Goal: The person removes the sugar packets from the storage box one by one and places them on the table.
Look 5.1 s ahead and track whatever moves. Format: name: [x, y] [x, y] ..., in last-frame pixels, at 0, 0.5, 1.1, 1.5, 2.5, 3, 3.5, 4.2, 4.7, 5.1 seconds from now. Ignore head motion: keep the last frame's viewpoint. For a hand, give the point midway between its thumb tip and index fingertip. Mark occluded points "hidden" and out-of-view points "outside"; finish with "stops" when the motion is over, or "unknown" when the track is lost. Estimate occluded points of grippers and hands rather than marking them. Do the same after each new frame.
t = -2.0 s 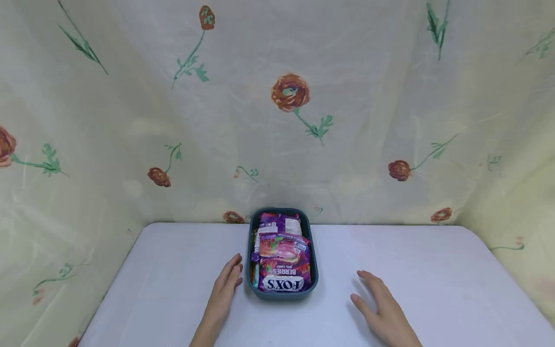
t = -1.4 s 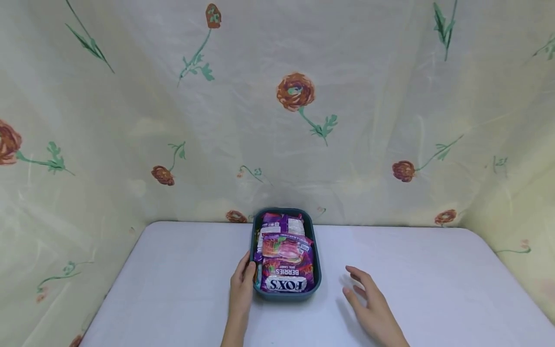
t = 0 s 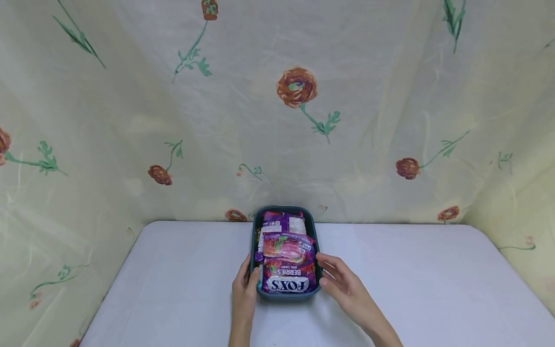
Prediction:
purple Fox's Berries candy packet: [288, 263] [288, 263] [288, 263] [288, 263] [284, 262] [280, 263] [282, 262] [292, 256] [303, 251] [311, 248]
right hand: [326, 260] [319, 256] [312, 249] [306, 254] [303, 255] [299, 261] [302, 259] [315, 246] [327, 239] [336, 236]

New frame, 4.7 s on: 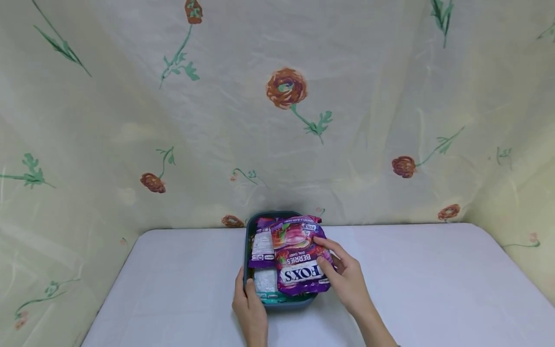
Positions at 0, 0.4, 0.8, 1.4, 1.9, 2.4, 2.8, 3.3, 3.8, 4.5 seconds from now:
purple Fox's Berries candy packet: [300, 255] [308, 252] [315, 249] [327, 245] [333, 243] [339, 244] [338, 248] [334, 252] [331, 255] [329, 255]
right hand: [324, 242] [333, 238] [339, 235] [350, 231] [356, 229] [361, 230] [360, 234] [356, 238] [354, 243] [355, 244]

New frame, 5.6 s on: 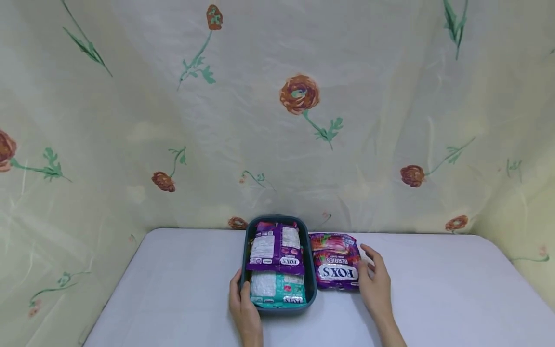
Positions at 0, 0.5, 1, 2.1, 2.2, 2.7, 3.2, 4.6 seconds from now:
right hand: [366, 247] [360, 245] [341, 243] [313, 248] [313, 248] [313, 243] [310, 240] [295, 242]

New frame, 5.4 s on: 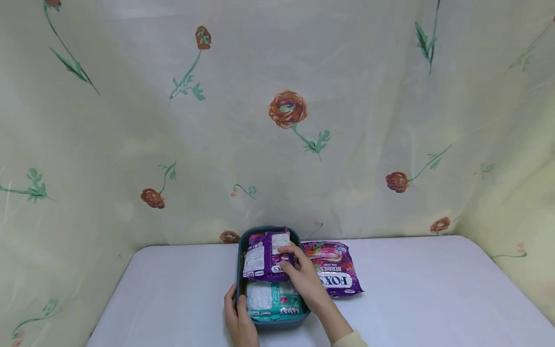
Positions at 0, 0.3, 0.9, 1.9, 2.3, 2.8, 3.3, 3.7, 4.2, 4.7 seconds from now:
purple Fox's candy packet with white label panels: [269, 256] [269, 256] [268, 257] [270, 260] [271, 260] [274, 261] [295, 253] [314, 247] [320, 248] [329, 247]
right hand: [291, 248] [293, 251] [292, 244] [294, 247] [294, 248] [299, 246] [321, 240] [339, 235] [344, 235] [353, 235]

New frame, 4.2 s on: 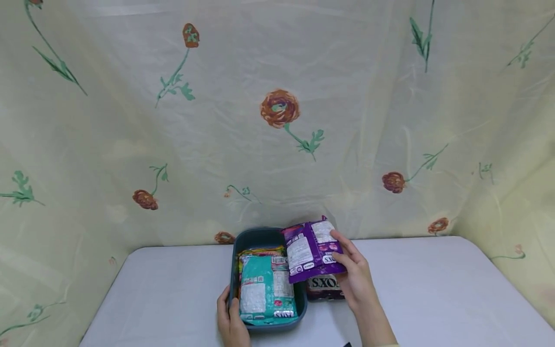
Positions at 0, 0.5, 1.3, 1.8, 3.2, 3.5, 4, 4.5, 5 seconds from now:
purple Fox's candy packet with white label panels: [315, 250] [324, 249] [337, 249] [346, 250] [365, 258] [371, 261] [373, 265] [376, 268] [375, 270]
right hand: [339, 236] [349, 236] [362, 236] [369, 237] [387, 243] [392, 246] [394, 249] [395, 254] [396, 259]

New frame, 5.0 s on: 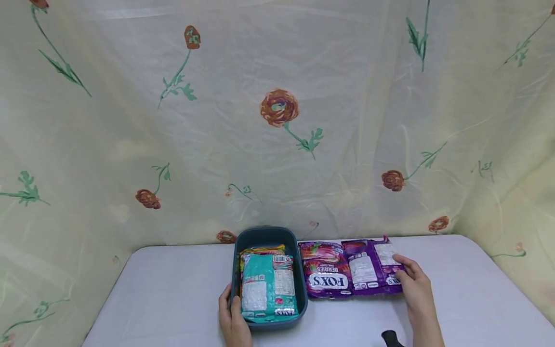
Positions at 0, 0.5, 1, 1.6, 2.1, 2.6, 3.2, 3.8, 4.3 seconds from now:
right hand: [397, 258] [393, 260] [393, 263] [393, 264] [390, 257] [373, 240] [340, 243] [314, 250] [293, 258]

